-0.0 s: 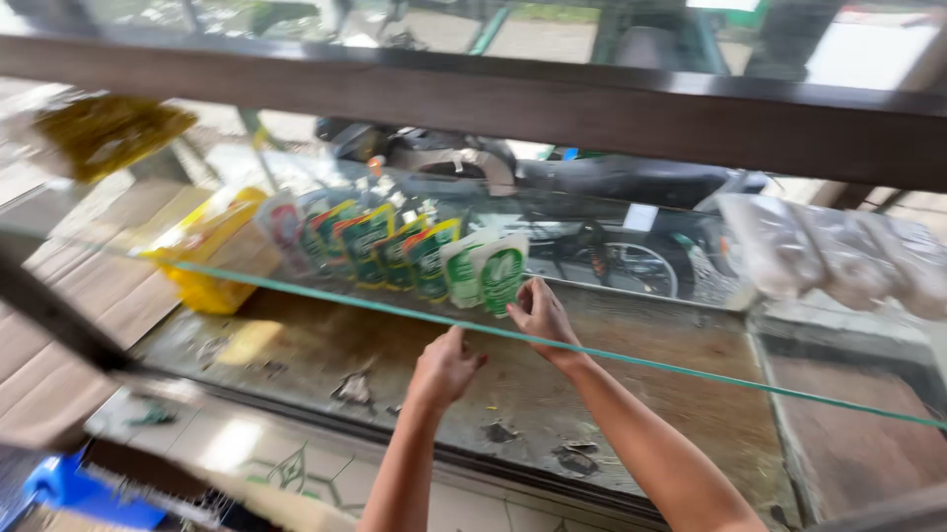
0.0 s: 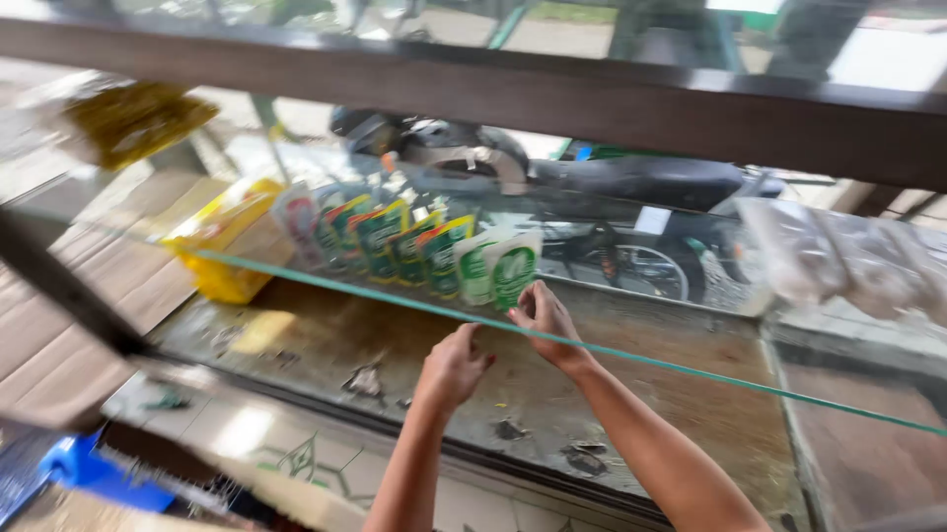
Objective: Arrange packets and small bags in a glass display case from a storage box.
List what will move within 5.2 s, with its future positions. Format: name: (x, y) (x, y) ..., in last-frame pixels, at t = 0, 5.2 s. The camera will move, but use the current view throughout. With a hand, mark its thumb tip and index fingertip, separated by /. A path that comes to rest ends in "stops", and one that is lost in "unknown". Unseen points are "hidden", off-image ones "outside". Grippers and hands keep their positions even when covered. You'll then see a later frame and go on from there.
right hand: (508, 313)/(522, 303) outside

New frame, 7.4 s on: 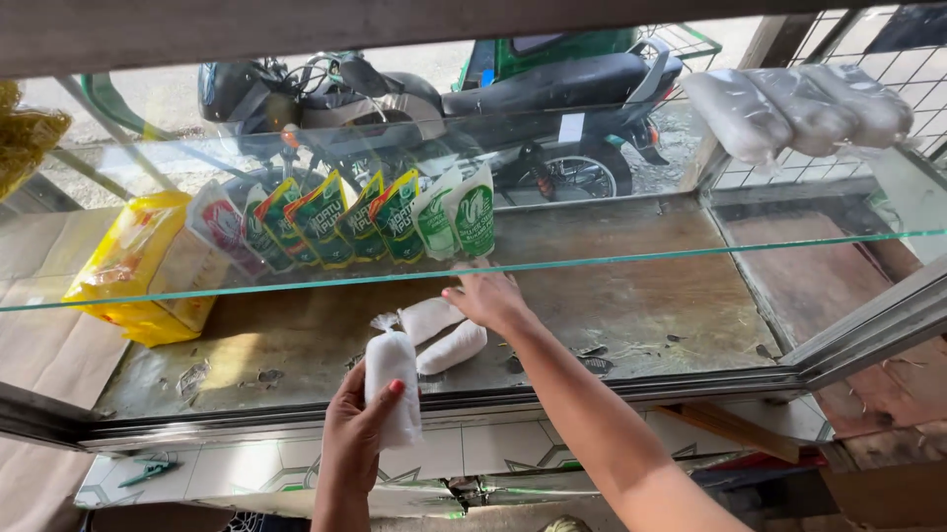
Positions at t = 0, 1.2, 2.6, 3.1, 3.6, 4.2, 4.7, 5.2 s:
small white plastic bag: (392, 387) (438, 435) hidden (861, 107) (899, 101) outside stops
small white plastic bag: (451, 349) (451, 349) hidden hidden hidden (474, 365) (621, 387) (650, 375)
small white plastic bag: (426, 318) (463, 329) stops
left hand: (398, 382)/(390, 353) (418, 430)/(417, 415) (796, 5)/outside (859, 8)/outside (940, 55)/(911, 56) (457, 377)/(438, 334) (595, 404)/(570, 362) (632, 360)/(608, 347)
right hand: (443, 293)/(456, 280) (472, 443)/(458, 421) outside (946, 301)/outside (925, 310)/outside (887, 420)/(909, 405) (646, 414)/(625, 346) (670, 394)/(636, 377)

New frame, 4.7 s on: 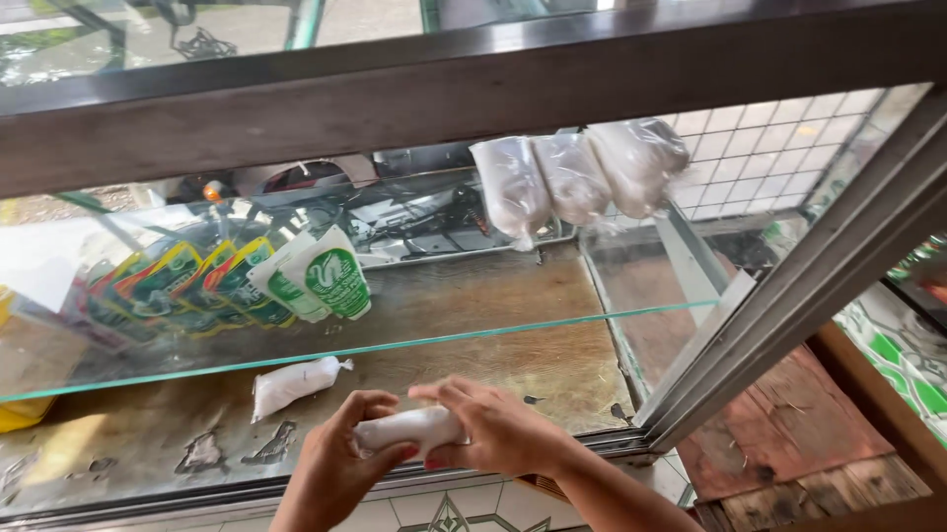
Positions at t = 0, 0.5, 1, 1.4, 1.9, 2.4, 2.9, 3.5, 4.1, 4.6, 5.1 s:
small white plastic bag: (410, 432) (449, 416) (455, 401) (470, 417) (564, 140) (577, 158) (581, 144) stops
small white plastic bag: (296, 384) (296, 384) (296, 384) (296, 384) (296, 384) (296, 384) (296, 384) (301, 381) (482, 449) (465, 434) (442, 451)
left hand: (408, 448)/(391, 406) (441, 402)/(428, 388) (451, 421)/(423, 382) unknown
right hand: (428, 459)/(416, 389) (463, 436)/(454, 417) (466, 446)/(467, 421) (492, 440)/(491, 397) (501, 430)/(492, 395) (510, 433)/(501, 403) (503, 429)/(497, 407) (470, 453)/(451, 426) (477, 449)/(455, 422) (467, 467)/(454, 422) (462, 493)/(456, 449)

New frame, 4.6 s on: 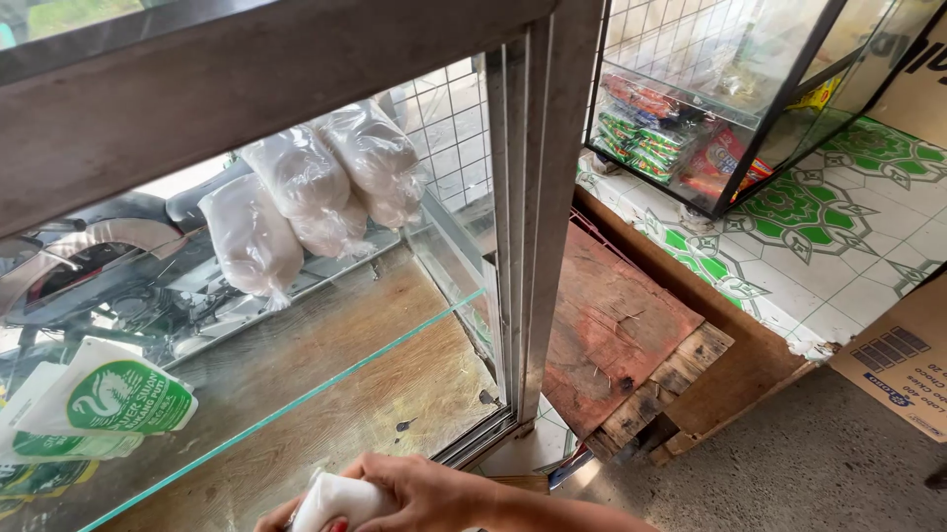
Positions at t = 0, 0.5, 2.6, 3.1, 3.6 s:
small white plastic bag: (340, 505) (331, 529) hidden (280, 212) (222, 214)
right hand: outside/(336, 489) outside/(344, 518) unknown

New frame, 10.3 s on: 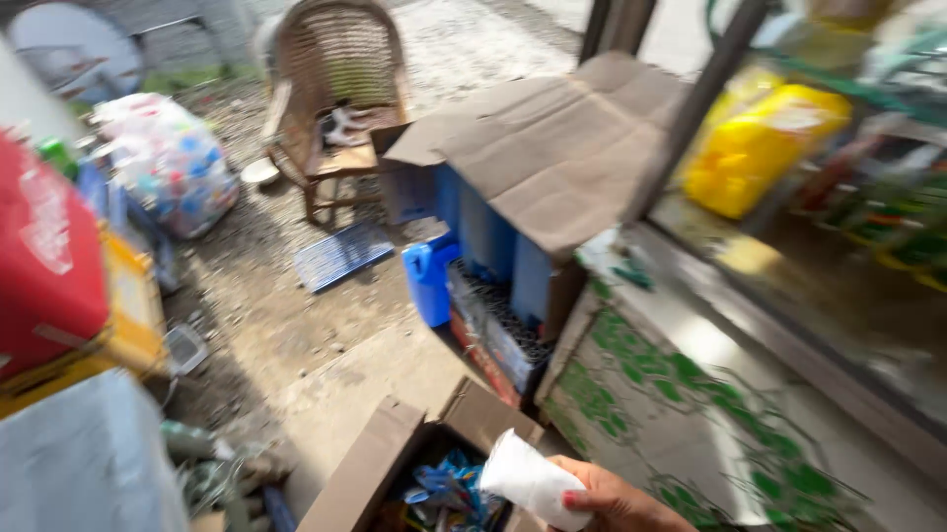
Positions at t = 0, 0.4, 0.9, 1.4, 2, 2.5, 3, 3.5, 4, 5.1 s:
small white plastic bag: (533, 480) outside outside outside hidden hidden hidden outside outside hidden
right hand: (566, 498)/(530, 479) outside/(925, 516) outside outside unknown

